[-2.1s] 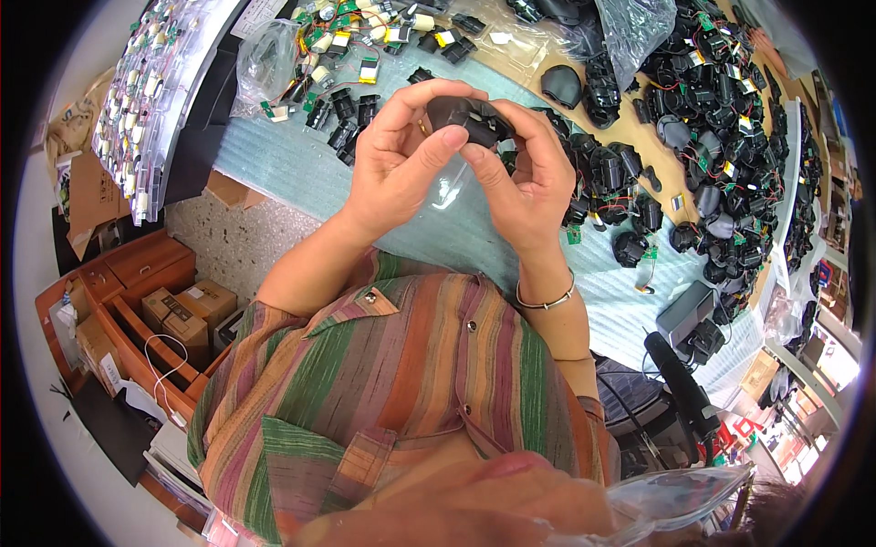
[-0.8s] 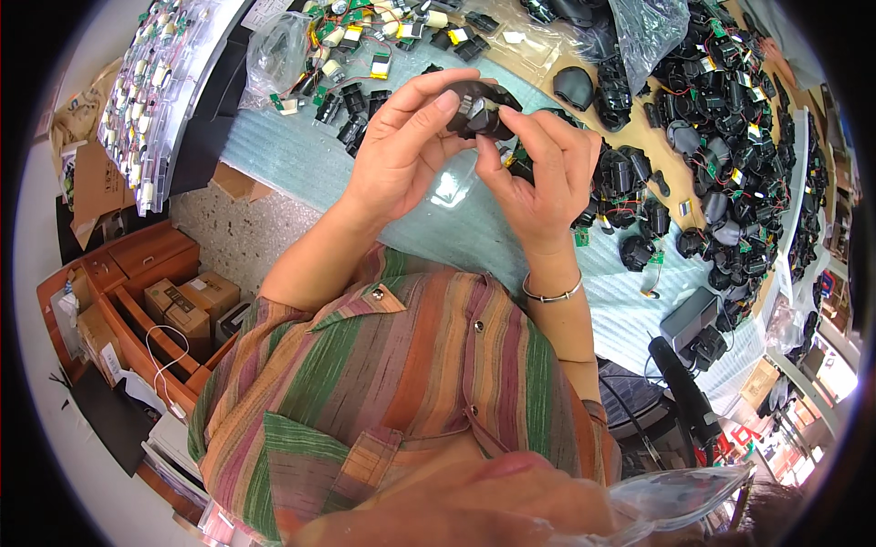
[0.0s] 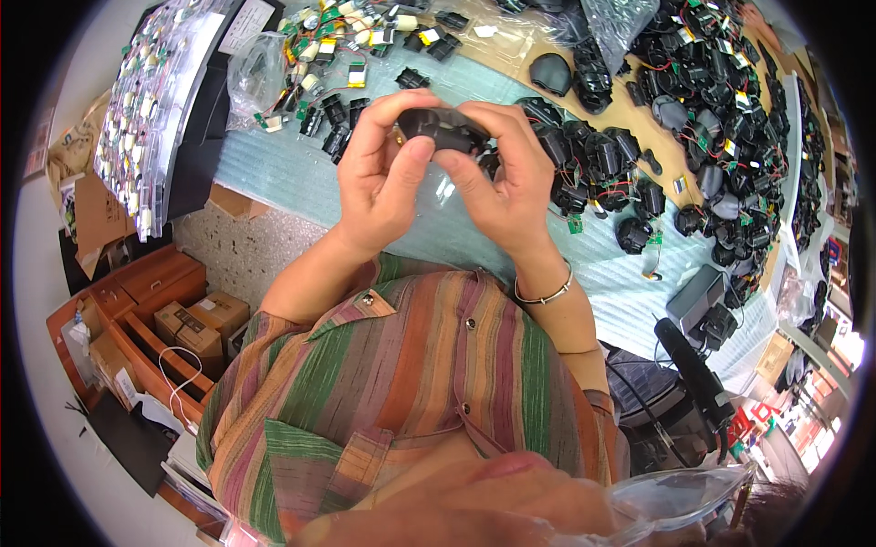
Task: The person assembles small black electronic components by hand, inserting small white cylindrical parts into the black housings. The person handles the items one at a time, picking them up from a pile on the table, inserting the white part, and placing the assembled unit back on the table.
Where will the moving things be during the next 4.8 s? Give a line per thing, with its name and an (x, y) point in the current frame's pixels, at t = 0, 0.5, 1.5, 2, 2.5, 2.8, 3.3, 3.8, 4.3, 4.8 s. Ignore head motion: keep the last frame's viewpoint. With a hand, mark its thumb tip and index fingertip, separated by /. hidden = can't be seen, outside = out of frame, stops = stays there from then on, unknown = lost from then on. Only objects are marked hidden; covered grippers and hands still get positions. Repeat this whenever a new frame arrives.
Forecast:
black rounded plastic housing: (441, 130) (699, 125) (641, 201) stops
black rounded plastic housing: hidden hidden hidden hidden outside (406, 36) (353, 109) (235, 108) (296, 129) (400, 104)
black rounded plastic housing: (550, 74) (550, 74) (550, 74) (550, 74) (550, 74) (541, 62) (488, 72) (485, 64) stops
white cylindrical motor with wired battery and circuit board: hidden hidden hidden hidden hidden hidden hidden (365, 79) (374, 69) (422, 45)
left hand: (425, 143)/(428, 98) (402, 88)/(424, 33) (411, 78)/(407, 45) outside outside (415, 50)/outside (353, 102)/(351, 67) (225, 114)/(217, 90) (302, 129)/(296, 96) (390, 103)/(423, 72)
right hand: (435, 154)/(458, 115) (715, 162)/(720, 111) (653, 205)/(663, 188) (628, 178)/(644, 158) (570, 128)/(577, 106) (548, 74)/(549, 62) (502, 55)/(490, 39) (377, 92)/(361, 81) (374, 74)/(370, 65) (438, 24)/outside

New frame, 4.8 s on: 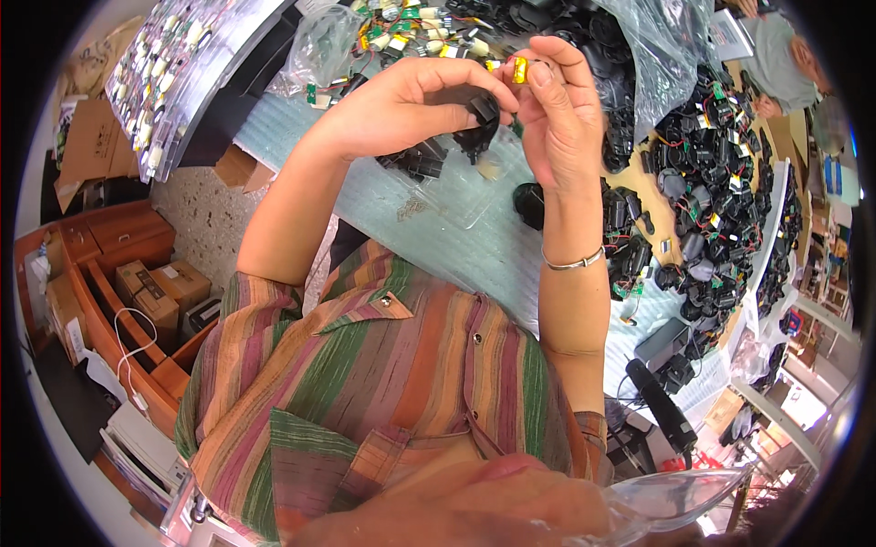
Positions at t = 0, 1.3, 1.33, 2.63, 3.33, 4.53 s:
black rounded plastic housing: (476, 124) (456, 81) (459, 82) (510, 124) (442, 64) (499, 116)
white cylindrical motor with wired battery and circuit board: (515, 79) (576, 141) (568, 141) (520, 137) (449, 65) (505, 122)
small black ribbed plastic cover: (491, 149) (491, 149) (491, 149) (491, 149) (491, 149) (540, 155)
left hand: (466, 120)/(507, 104) (466, 88)/(471, 53) (469, 85)/(473, 48) (507, 141)/(520, 96) (440, 63)/(450, 32) (507, 125)/(512, 82)
right hand: (538, 68)/(534, 43) (560, 153)/(582, 121) (553, 155)/(573, 122) (514, 150)/(534, 130) (528, 152)/(532, 133) (536, 154)/(544, 140)

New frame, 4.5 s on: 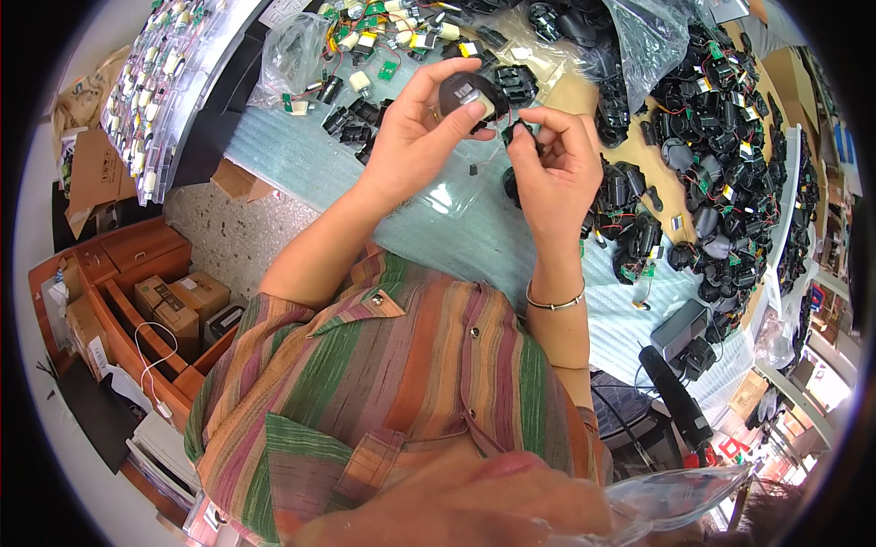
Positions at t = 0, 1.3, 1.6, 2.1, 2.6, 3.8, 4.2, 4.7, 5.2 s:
black rounded plastic housing: (471, 98) (480, 120) (481, 126) (493, 115) (485, 115) (496, 118) (490, 112) (488, 117) (496, 111)
white cylindrical motor with wired battery and circuit board: (478, 104) (481, 121) (484, 125) (491, 111) hidden hidden hidden hidden hidden
small black ribbed plastic cover: (517, 134) (483, 141) (477, 157) (504, 131) (499, 126) (503, 124) (494, 120) (495, 122) hidden
left hand: (479, 106)/(480, 61) (488, 141)/(496, 93) (490, 151)/(504, 104) (469, 105)/(495, 82) (484, 126)/(491, 86) (464, 99)/(494, 81) (467, 103)/(490, 73) (494, 134)/(496, 81) (484, 130)/(496, 84)
right hand: (517, 133)/(524, 117) (489, 157)/(497, 135) (487, 175)/(490, 150) (494, 141)/(520, 121) (487, 142)/(508, 112) (483, 143)/(517, 97) (497, 141)/(512, 114) (500, 140)/(521, 117) (496, 141)/(519, 90)

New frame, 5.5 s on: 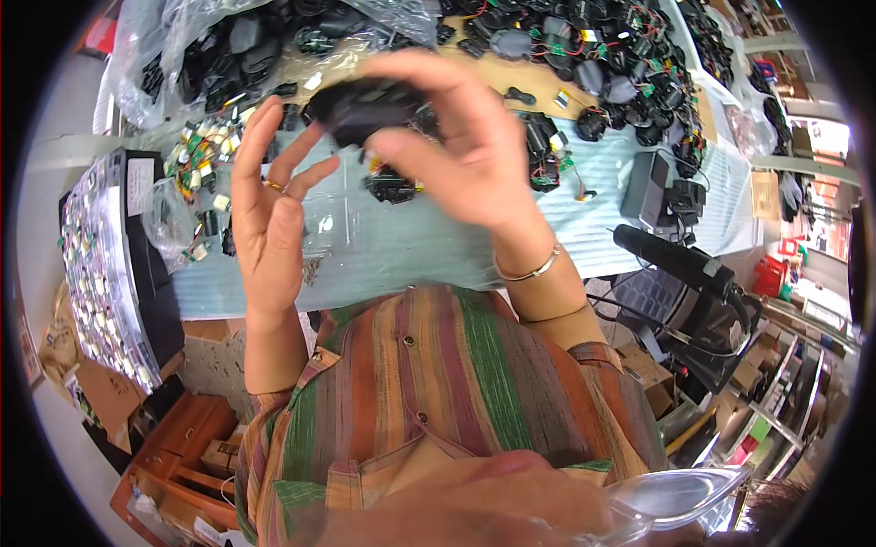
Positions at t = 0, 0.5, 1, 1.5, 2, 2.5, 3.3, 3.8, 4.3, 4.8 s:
black rounded plastic housing: (367, 111) (574, 116) (509, 198) stops
black rounded plastic housing: (321, 110) (321, 110) (321, 110) (330, 113) (268, 122) (190, 223) (202, 201) (166, 232) (183, 226) (185, 211)
small black ribbed plastic cover: hidden hidden hidden hidden hidden (267, 189) (279, 162) (263, 172) stops
left hand: (279, 193)/(269, 113) (289, 181)/(287, 142) (287, 155)/(273, 123) (326, 131)/(324, 116) (263, 138)/(252, 130) (202, 221)/(187, 198) (199, 204)/(180, 177) (169, 231)/(143, 218) (187, 225)/(163, 208) (195, 212)/(168, 184)
right hand: (378, 142)/(379, 72) (580, 129)/(580, 96) (520, 204)/(528, 171) (480, 192)/(478, 159) (336, 209)/(308, 184) (296, 198)/(270, 176) (298, 172)/(274, 135) (271, 152)/(249, 131) (202, 125)/(181, 124) (169, 125)/(163, 124)

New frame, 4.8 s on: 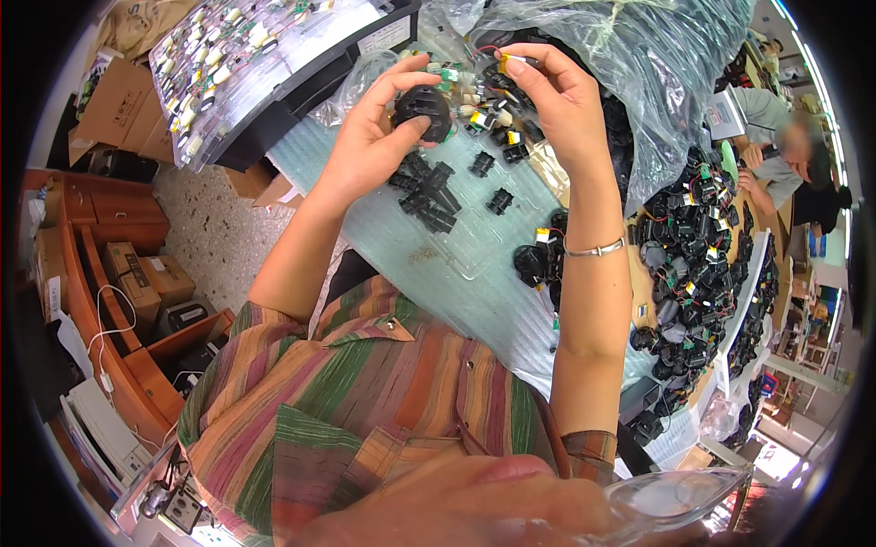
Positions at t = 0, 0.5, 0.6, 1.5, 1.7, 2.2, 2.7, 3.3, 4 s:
black rounded plastic housing: (422, 114) (512, 143) (512, 154) (519, 162) (537, 169) (547, 186) (545, 196) (541, 194) (536, 203)
white cylindrical motor with wired battery and circuit board: (511, 64) (532, 156) (537, 166) (592, 210) (575, 212) (560, 207) (560, 210) (556, 210) (549, 214)
left hand: (423, 123)/(439, 82) (504, 153)/(535, 110) (505, 160)/(536, 120) (513, 168)/(526, 122) (526, 167)/(540, 129) (545, 204)/(548, 153) (546, 212)/(541, 163) (543, 215)/(538, 164) (538, 224)/(535, 170)
right hand: (508, 66)/(498, 55) (547, 170)/(521, 138) (538, 193)/(540, 161) (590, 225)/(603, 203) (560, 225)/(588, 201) (541, 223)/(575, 210) (543, 224)/(573, 219) (543, 229)/(568, 217) (556, 229)/(568, 221)

